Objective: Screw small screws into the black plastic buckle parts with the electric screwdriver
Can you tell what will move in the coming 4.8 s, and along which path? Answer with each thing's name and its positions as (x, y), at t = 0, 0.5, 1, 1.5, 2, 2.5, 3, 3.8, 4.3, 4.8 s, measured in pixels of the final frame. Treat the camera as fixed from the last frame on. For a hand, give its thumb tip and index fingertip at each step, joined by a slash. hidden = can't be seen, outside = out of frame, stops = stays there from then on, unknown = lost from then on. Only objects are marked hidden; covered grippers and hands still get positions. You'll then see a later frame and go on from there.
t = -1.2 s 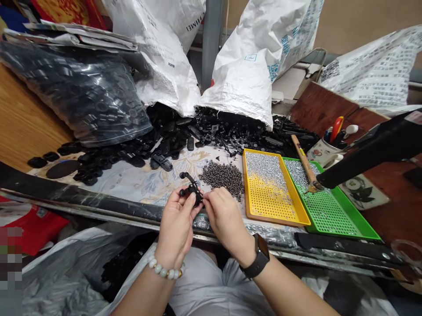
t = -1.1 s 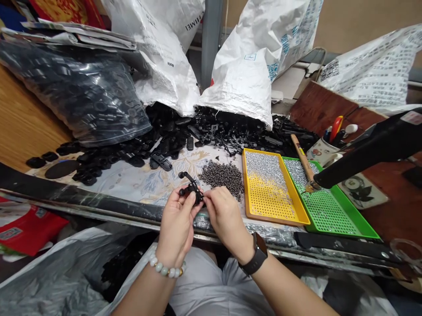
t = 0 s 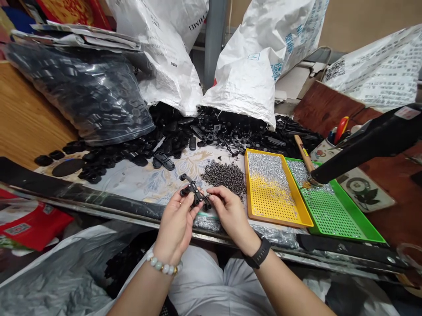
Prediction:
black plastic buckle frame with knobbed arms: (196, 193) (200, 195) (207, 202) (218, 200) (219, 202) (217, 197) (216, 200) (209, 206) stops
short black plastic buckle shell: (164, 161) (164, 161) (164, 161) (168, 160) (203, 211) (198, 206) (196, 206) (202, 204) stops
left hand: (195, 191)/(192, 188) (199, 195)/(198, 185) (191, 187)/(187, 174) (176, 172)/(171, 158) (200, 199)/(201, 185) (198, 196)/(197, 184) (195, 195)/(194, 188) (206, 204)/(202, 195) (208, 206)/(205, 197) (203, 204)/(204, 192)
right hand: (212, 196)/(205, 195) (205, 195)/(203, 197) (206, 200)/(206, 203) (214, 195)/(218, 196) (214, 195)/(221, 196) (209, 200)/(216, 201) (208, 202)/(216, 203) (206, 206)/(213, 207) stops

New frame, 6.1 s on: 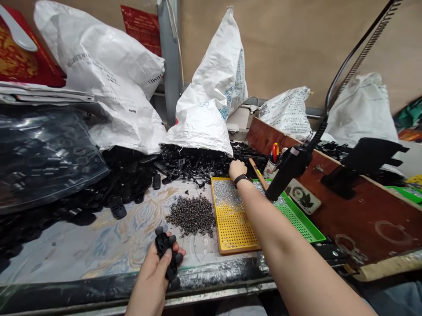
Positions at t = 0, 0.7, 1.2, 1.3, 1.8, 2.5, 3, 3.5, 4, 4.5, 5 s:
black plastic buckle frame with knobbed arms: (168, 255) (167, 255) (153, 259) (153, 259) (157, 266) (179, 263) (178, 263) (160, 252) (162, 256) (171, 255) (208, 267)
long black plastic buckle cover: hidden (209, 179) (150, 269) (150, 268) (151, 268) (176, 261) (172, 263) (158, 263) (164, 266) (169, 264) (204, 261)
black electric screwdriver: (288, 174) (288, 174) (288, 174) (288, 174) (288, 174) (288, 174) (288, 174) (288, 174) (288, 174) (288, 174) (263, 176)
left hand: (176, 244)/(170, 237) (169, 247)/(168, 237) (145, 255)/(155, 241) (146, 254)/(153, 239) (158, 253)/(158, 239) (179, 275)/(174, 235) (174, 269)/(167, 235) (154, 254)/(156, 243) (150, 262)/(152, 249) (174, 263)/(166, 248) (209, 254)/(205, 249)
right hand: (228, 168)/(232, 166) (215, 180)/(211, 170) (161, 285)/(164, 269) (159, 288)/(164, 275) (173, 283)/(164, 283) (173, 272)/(168, 258) (178, 262)/(170, 257) (191, 269)/(179, 259) (181, 275)/(181, 269) (191, 277)/(191, 274) (251, 176)/(256, 168)

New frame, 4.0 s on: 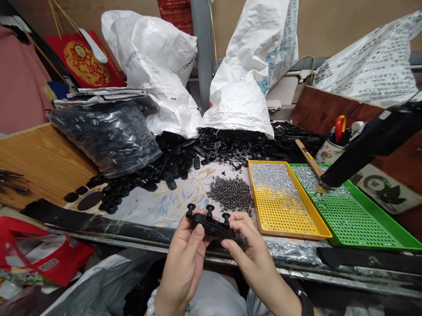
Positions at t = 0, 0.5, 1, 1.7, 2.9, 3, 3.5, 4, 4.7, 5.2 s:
black plastic buckle frame with knobbed arms: (209, 220) (216, 221) (249, 240) (251, 240) (247, 239) (248, 239) (248, 243) (248, 244) (251, 235) (253, 236)
long black plastic buckle cover: (212, 228) (215, 228) (245, 234) (246, 235) (244, 233) (244, 233) (245, 235) (247, 236) (248, 229) (249, 230)
black electric screwdriver: (368, 146) (368, 146) (325, 154) (298, 176) (306, 180) (304, 179) (299, 183) (294, 184) (309, 182) (316, 183)
left hand: (201, 222)/(201, 213) (219, 228)/(211, 215) (250, 228)/(245, 224) (254, 229)/(247, 224) (252, 229)/(244, 228) (252, 230)/(245, 228) (252, 234)/(247, 226) (255, 236)/(253, 227) (257, 232)/(247, 213) (258, 231)/(249, 213)
right hand: (225, 239)/(225, 234) (235, 242)/(235, 241) (306, 155)/(312, 145) (275, 179)/(270, 185) (275, 185)/(271, 178) (274, 185)/(270, 178) (264, 191)/(258, 196) (260, 193)/(256, 199) (284, 184)/(281, 191) (291, 184)/(288, 184)

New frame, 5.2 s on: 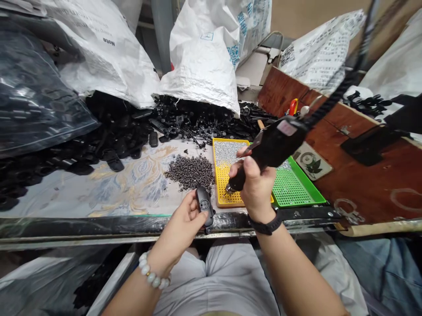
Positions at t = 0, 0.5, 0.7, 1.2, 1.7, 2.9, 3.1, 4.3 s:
black electric screwdriver: (265, 154) (250, 159) (245, 169) (270, 150) (251, 159) (285, 122) (288, 135) (290, 153)
right hand: (244, 157)/(242, 158) (216, 172)/(211, 178) (206, 185)/(206, 192) (247, 155)/(237, 165) (231, 164)/(228, 179) (237, 174)/(238, 164) (269, 143)/(272, 129) (268, 156)/(254, 152)

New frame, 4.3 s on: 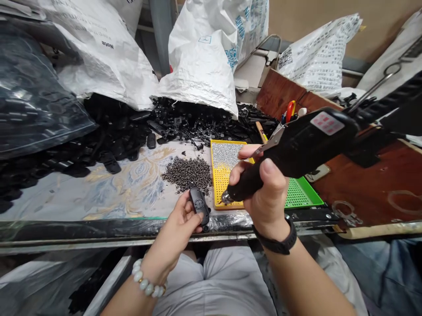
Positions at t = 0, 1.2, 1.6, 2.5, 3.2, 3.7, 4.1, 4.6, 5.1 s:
black plastic buckle frame with knobbed arms: (202, 211) (200, 213) (202, 212) hidden (169, 213) (184, 204) (178, 202) (181, 201) (187, 207)
long black plastic buckle cover: (199, 205) (197, 207) (199, 207) hidden (166, 213) (181, 201) (180, 201) (184, 201) (190, 207)
small round black plastic socket: hidden hidden hidden hidden (193, 194) (192, 202) (190, 204) (195, 200) (199, 209)
black electric screwdriver: (287, 155) (261, 181) (285, 166) (294, 127) stops
left hand: (207, 209)/(198, 190) (207, 210)/(199, 194) (212, 214)/(205, 193) (9, 201)/outside (175, 191)/(181, 196) (189, 211)/(186, 187) (187, 214)/(176, 183) (188, 214)/(178, 180) (195, 219)/(189, 188)
right hand: (261, 159)/(248, 155) (226, 193)/(221, 185) (244, 186)/(224, 168) unknown

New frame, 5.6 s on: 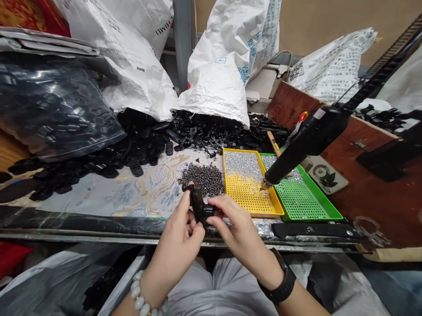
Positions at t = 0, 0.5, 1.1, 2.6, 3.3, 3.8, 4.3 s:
black plastic buckle frame with knobbed arms: (196, 205) (194, 206) (199, 209) hidden (220, 221) (217, 219) (216, 218)
long black plastic buckle cover: (198, 205) (197, 206) (201, 212) hidden (217, 217) (215, 214) (215, 213)
small round black plastic socket: (208, 211) (205, 210) (211, 213) hidden (220, 217) (219, 214) (220, 213)
black electric screwdriver: (307, 144) (307, 144) (307, 144) (324, 156) (349, 157) (294, 172) (285, 182)
left hand: (202, 223)/(192, 188) (200, 220)/(191, 187) (212, 222)/(198, 192) unknown
right hand: (212, 217)/(205, 204) (211, 215)/(203, 202) (227, 207)/(225, 194) (304, 155)/(301, 155) (324, 152)/(323, 149) (251, 184)/(258, 165) (239, 194)/(236, 188)

